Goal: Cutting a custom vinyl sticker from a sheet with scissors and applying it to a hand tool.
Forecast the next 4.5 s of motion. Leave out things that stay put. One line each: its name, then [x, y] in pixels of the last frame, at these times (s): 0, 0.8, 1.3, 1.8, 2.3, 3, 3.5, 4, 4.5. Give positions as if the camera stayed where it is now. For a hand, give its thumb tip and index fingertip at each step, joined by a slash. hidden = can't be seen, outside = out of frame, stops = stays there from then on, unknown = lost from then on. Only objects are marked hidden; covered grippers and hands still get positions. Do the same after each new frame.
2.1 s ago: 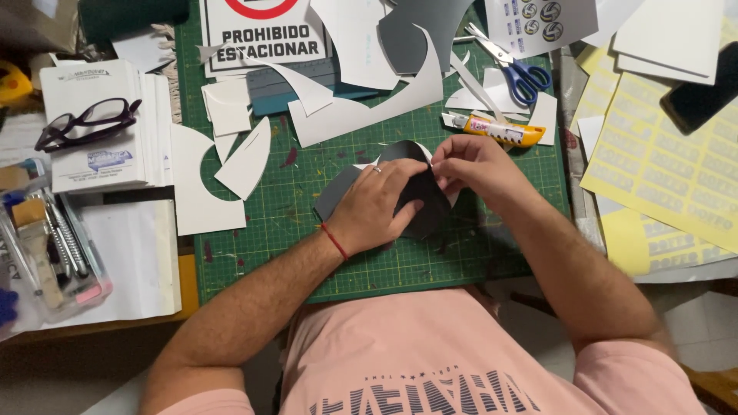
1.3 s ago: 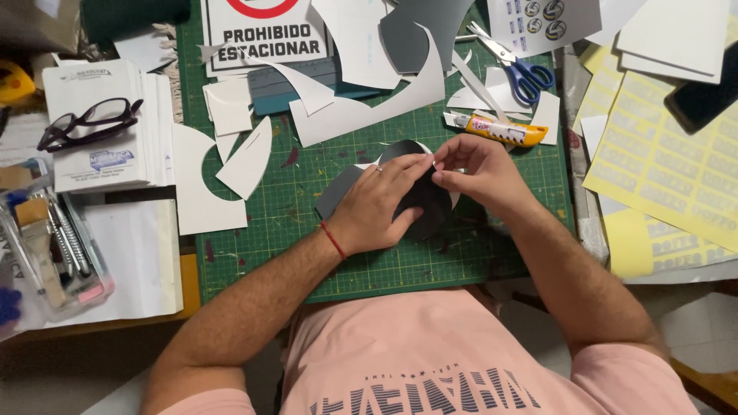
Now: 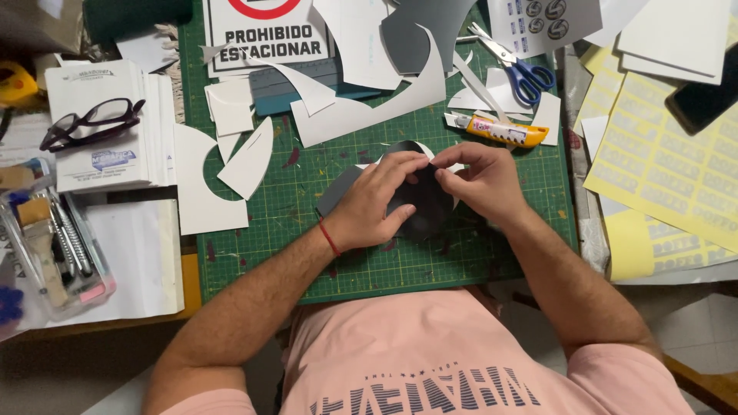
left hand: [413, 208]/[427, 164] [416, 205]/[431, 169] [419, 206]/[434, 172] [422, 187]/[414, 178] [417, 188]/[408, 193] [414, 185]/[406, 190] [408, 187]/[399, 191] [404, 188]/[405, 174] [393, 193]/[412, 192]
right hand: [437, 174]/[435, 162] [438, 162]/[438, 159] [444, 163]/[439, 152] [433, 180]/[434, 166] [428, 182]/[431, 167] [456, 165]/[448, 158] [462, 161]/[450, 155] [452, 170]/[449, 163] [450, 187]/[449, 169]

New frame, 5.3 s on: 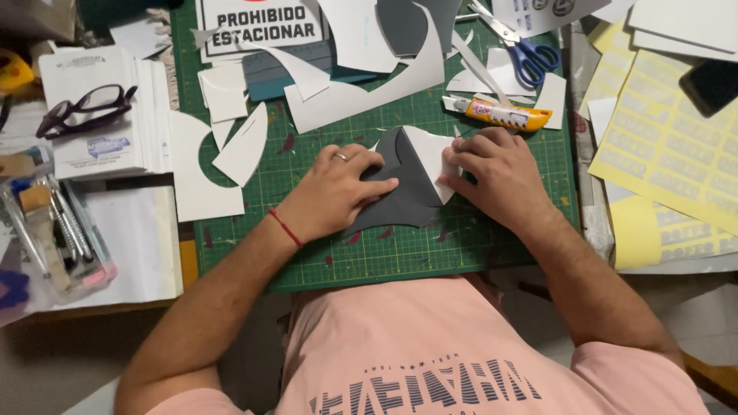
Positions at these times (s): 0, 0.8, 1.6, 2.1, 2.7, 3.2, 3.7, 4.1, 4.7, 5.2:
dark gray vinyl sticker with white backing: [401, 178] [393, 181] [395, 180] [390, 178] [381, 183] stops
left hand: [377, 194]/[389, 186] [362, 234]/[382, 190] [370, 230]/[389, 184] [370, 231]/[386, 186] [338, 210]/[357, 158] [327, 220]/[336, 219] [344, 238]/[323, 192] [344, 235]/[322, 197] stops
right hand: [445, 177]/[450, 160] [443, 176]/[447, 157] [444, 176]/[443, 150] [402, 213]/[397, 202] [397, 222]/[398, 204] stops

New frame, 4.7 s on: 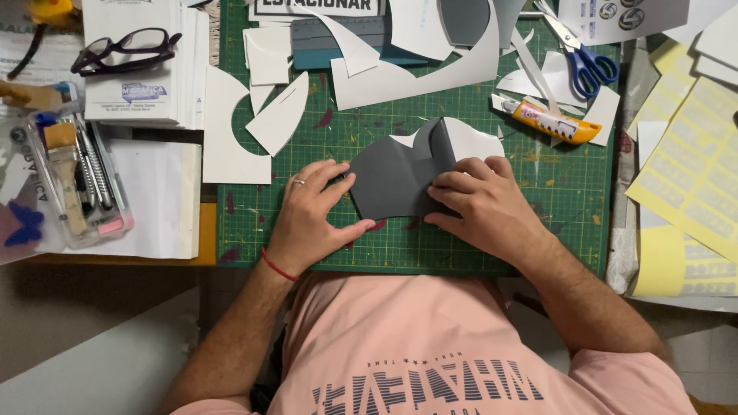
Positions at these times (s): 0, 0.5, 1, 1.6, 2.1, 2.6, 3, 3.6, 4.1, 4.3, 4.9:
left hand: [372, 220]/[354, 179] [376, 225]/[355, 182] [379, 213]/[355, 180] [392, 211]/[388, 203] [389, 213]/[387, 205] [388, 211]/[386, 203] [387, 215]/[382, 202] [387, 214]/[380, 203] [402, 198]/[394, 193] [397, 202]/[420, 181] [389, 202]/[417, 182]
right hand: [430, 215]/[433, 192] [429, 215]/[433, 192] [432, 208]/[434, 192] [430, 212]/[436, 191] [430, 213]/[435, 190] [431, 214]/[435, 190] [429, 214]/[432, 191] [429, 214]/[433, 192] [429, 214]/[431, 194] [432, 211]/[432, 191] [477, 195]/[483, 172]

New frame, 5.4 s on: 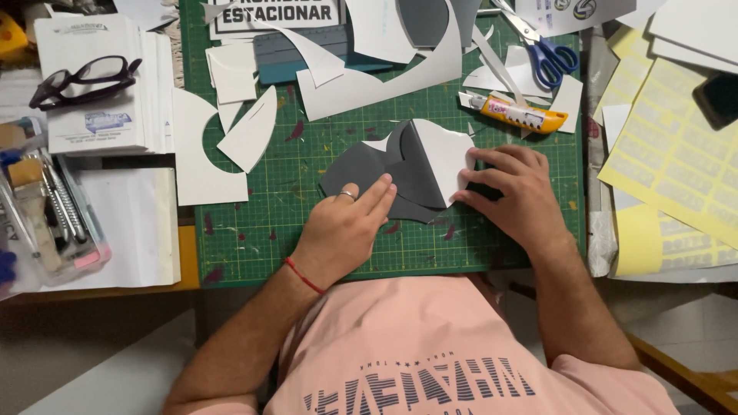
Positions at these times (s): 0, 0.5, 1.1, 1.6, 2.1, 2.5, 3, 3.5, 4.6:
blue-handled scissors: [535, 40] [536, 43] [576, 56] [495, 236] [473, 238] [459, 232] [459, 231] [457, 222] [444, 193]
right hand: [458, 192]/[461, 170] [553, 72]/[552, 52] [588, 81]/[591, 58] [493, 271]/[497, 240] [469, 272]/[477, 244] [458, 266]/[468, 240] [459, 264]/[470, 242] [458, 255]/[468, 233] [446, 223]/[457, 207]

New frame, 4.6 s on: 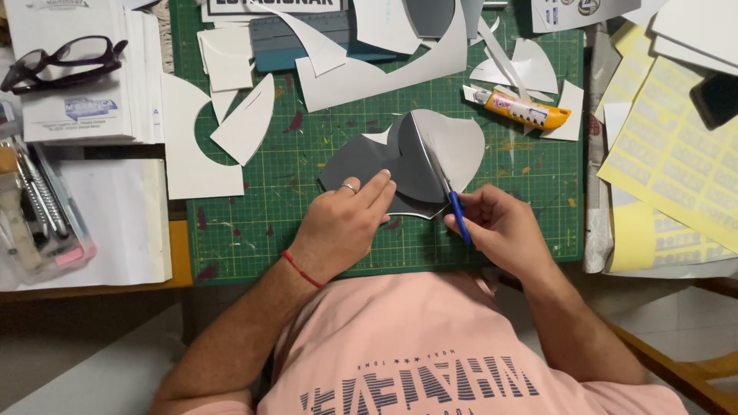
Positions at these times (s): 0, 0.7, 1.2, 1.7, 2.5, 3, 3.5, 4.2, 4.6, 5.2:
blue-handled scissors: [449, 190] [443, 172] [438, 159] [457, 102] [478, 43] stops
left hand: [388, 212]/[390, 185] [388, 211]/[390, 185] [388, 211]/[389, 186] [388, 213]/[389, 185] [389, 211]/[393, 180] [387, 210]/[402, 177] [383, 212]/[403, 183] stops
right hand: [448, 220]/[458, 204] [441, 201]/[453, 190] [441, 190]/[452, 180] [466, 141]/[483, 94] [454, 183]/[450, 185] [428, 216]/[430, 218] [429, 219]/[432, 224] stops

